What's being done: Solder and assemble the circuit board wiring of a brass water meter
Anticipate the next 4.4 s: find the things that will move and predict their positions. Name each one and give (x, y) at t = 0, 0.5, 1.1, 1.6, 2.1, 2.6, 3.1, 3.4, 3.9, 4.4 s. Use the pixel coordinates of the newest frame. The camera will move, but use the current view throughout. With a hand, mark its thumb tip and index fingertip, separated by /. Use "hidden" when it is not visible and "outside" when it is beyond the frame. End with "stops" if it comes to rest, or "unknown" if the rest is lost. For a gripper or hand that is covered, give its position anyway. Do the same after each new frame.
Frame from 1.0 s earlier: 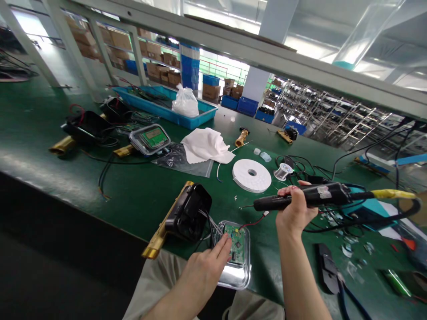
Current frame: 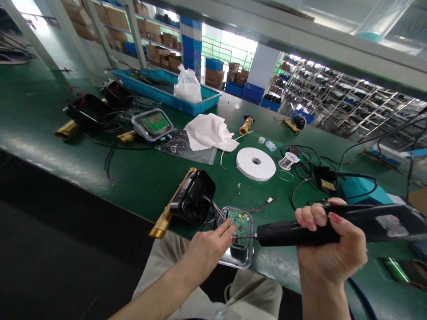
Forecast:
black electric screwdriver: (340, 226) (338, 225) (340, 229) (336, 238) (314, 240) (292, 229) (316, 241) (313, 240) (312, 241) (354, 258)
left hand: (230, 239)/(236, 227) (231, 238)/(236, 226) (235, 250)/(235, 220) (230, 249)/(234, 224) (232, 248)/(236, 225) (228, 244)/(236, 226) (232, 249)/(235, 225) (231, 250)/(235, 225) (232, 249)/(235, 224) (230, 247)/(234, 239)
right hand: (332, 218)/(333, 205) (330, 218)/(332, 205) (328, 221)/(330, 208) (310, 230)/(319, 218) (281, 230)/(296, 224) (252, 229)/(264, 215) (280, 232)/(292, 222) (277, 230)/(289, 221) (279, 230)/(291, 221) (353, 259)/(361, 240)

